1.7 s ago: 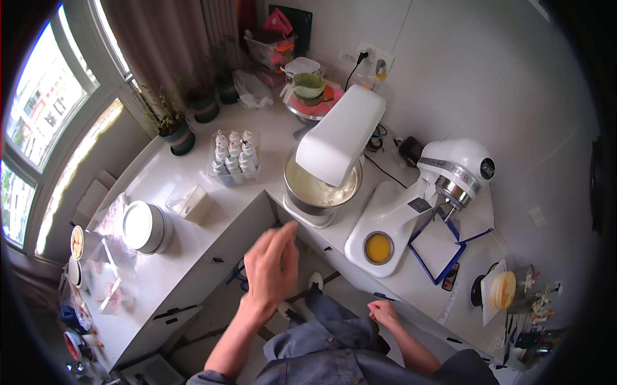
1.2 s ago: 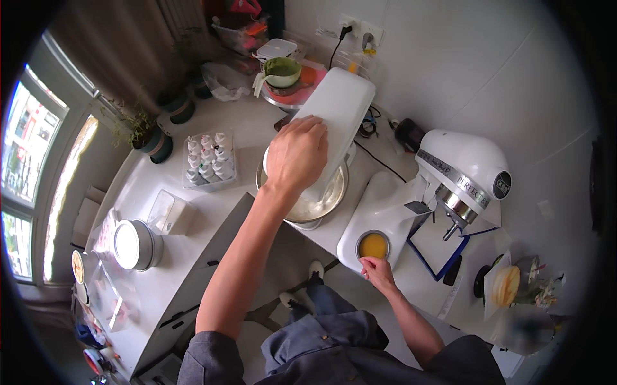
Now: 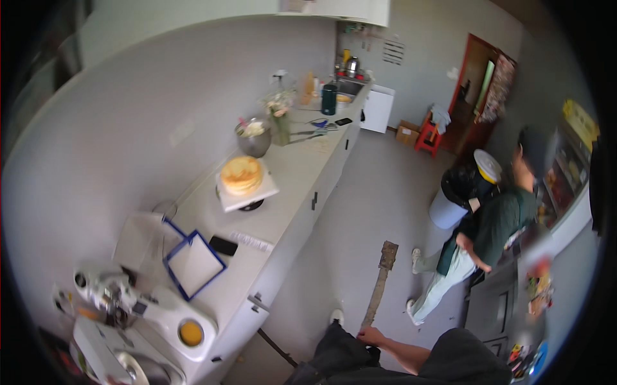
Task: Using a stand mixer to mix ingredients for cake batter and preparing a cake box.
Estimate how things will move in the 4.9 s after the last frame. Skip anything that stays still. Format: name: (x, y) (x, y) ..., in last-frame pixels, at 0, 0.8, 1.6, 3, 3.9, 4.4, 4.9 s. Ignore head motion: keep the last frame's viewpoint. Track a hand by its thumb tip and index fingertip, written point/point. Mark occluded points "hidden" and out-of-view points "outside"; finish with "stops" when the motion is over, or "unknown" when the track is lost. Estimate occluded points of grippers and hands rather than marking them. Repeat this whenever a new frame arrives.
steel bowl of thick yellowish cream: (254, 138) (254, 138) (254, 138) (304, 148) stops
pink-handled spatula: (242, 125) (242, 125) (242, 125) (314, 137) (316, 135) (323, 135) (323, 138)
left hand: (117, 381)/(109, 376) (278, 256)/(277, 253) (223, 148)/(224, 153) (289, 157)/(283, 155) stops
right hand: (355, 338)/(356, 337) (402, 303)/(401, 306) (379, 242)/(378, 248) (320, 136)/(321, 138) (337, 146)/(331, 139) (344, 147)/(343, 143) (351, 153)/(342, 143)

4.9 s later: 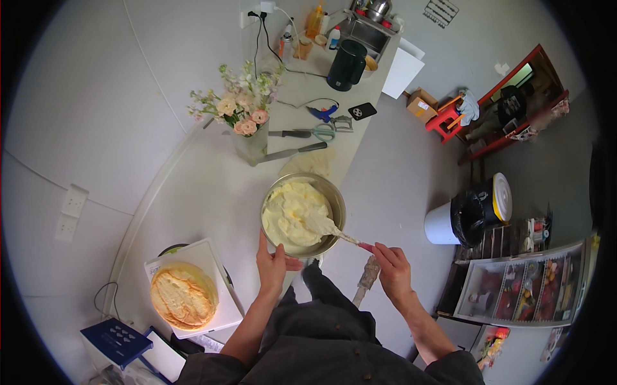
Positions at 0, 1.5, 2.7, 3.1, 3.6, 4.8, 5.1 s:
steel bowl of thick yellowish cream: (303, 215) (319, 125) stops
pink-handled spatula: (343, 236) (355, 134) (355, 134) (355, 134) (355, 134) hidden hidden
left hand: (281, 247)/(265, 228) (305, 142)/(287, 140) (270, 177)/(256, 175) (324, 340)/(320, 338) (344, 330)/(340, 331) outside outside
right hand: (382, 264)/(374, 248) (383, 212)/(382, 192) (390, 228)/(387, 221) (307, 207)/(305, 208) (365, 226)/(367, 226) (216, 373)/(219, 366) outside

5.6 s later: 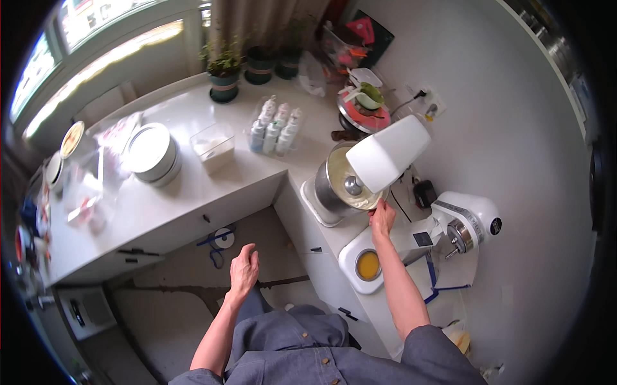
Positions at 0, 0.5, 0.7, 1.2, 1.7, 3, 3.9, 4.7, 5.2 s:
left hand: (255, 253)/(253, 247) (333, 149)/(330, 151) (330, 151)/(329, 150) (318, 171)/(315, 165) (319, 177)/(316, 169) (320, 173)/(319, 165) (323, 169)/(321, 163) (327, 159)/(326, 157) (263, 231)/(261, 231)
right hand: (380, 197)/(373, 207) (380, 205)/(378, 205) (379, 204)/(378, 200) (383, 194)/(382, 189) (384, 199)/(383, 194) (384, 197)/(382, 192) (383, 199)/(382, 196) (383, 199)/(381, 198) (357, 266)/(351, 275)

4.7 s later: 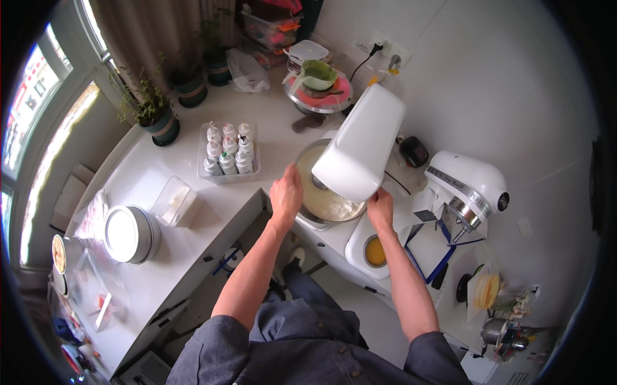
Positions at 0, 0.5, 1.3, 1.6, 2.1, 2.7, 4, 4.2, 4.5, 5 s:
left hand: (296, 170)/(295, 166) (263, 257)/(262, 254) (247, 288)/(252, 285) (248, 301)/(250, 299) (231, 324)/(233, 321) (236, 329)/(234, 324) (223, 333)/(219, 329) (225, 336)/(219, 333) (229, 339)/(224, 338) (235, 342)/(230, 341)
right hand: (372, 187)/(370, 185) (366, 257)/(364, 265) (365, 302)/(365, 299) (359, 326)/(356, 326) (348, 339)/(347, 336) (326, 373)/(323, 373) (317, 357)/(315, 357) (319, 355)/(315, 355) (320, 356)/(316, 355) (326, 358)/(322, 358)

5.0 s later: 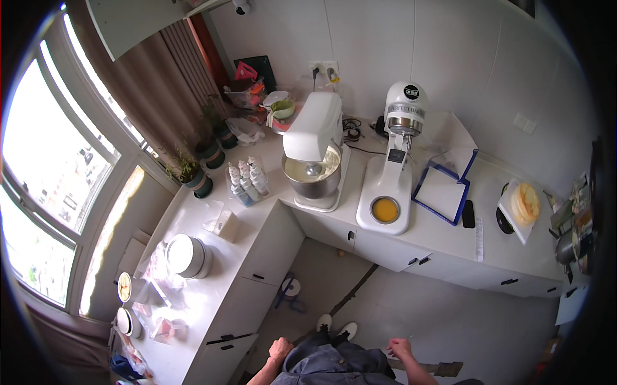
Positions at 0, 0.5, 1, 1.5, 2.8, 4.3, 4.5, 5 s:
left hand: (291, 344)/(287, 345) (296, 339)/(293, 341) (296, 339)/(291, 342) (300, 340)/(293, 341) (295, 342)/(291, 343) (302, 144)/(303, 135) (311, 135)/(311, 128) (306, 141)/(308, 131)
right hand: (391, 344)/(387, 345) (393, 344)/(389, 344) (393, 343)/(390, 343) (395, 343)/(392, 342) (393, 350)/(390, 349) (372, 197)/(375, 195) (363, 157)/(364, 161) (345, 147)/(342, 154)

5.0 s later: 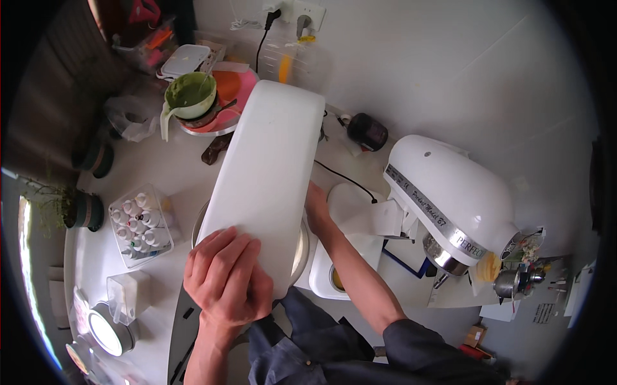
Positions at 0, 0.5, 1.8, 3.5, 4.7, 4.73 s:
white boxy tilt-head stand mixer: (260, 183) (260, 183) (266, 177) (309, 115) stops
wire whisk attachment: hidden hidden hidden (242, 225) (295, 235) (295, 234)
left hand: (249, 268)/(255, 246) (244, 271)/(250, 247) (223, 261)/(240, 237) (215, 358)/(215, 354) (203, 343)/(207, 339) (202, 341)/(206, 337)
right hand: (305, 174)/(294, 174) (294, 180)/(296, 165) (302, 189)/(295, 182) (246, 190)/(254, 174) (350, 228)/(349, 237) (352, 228)/(349, 237)

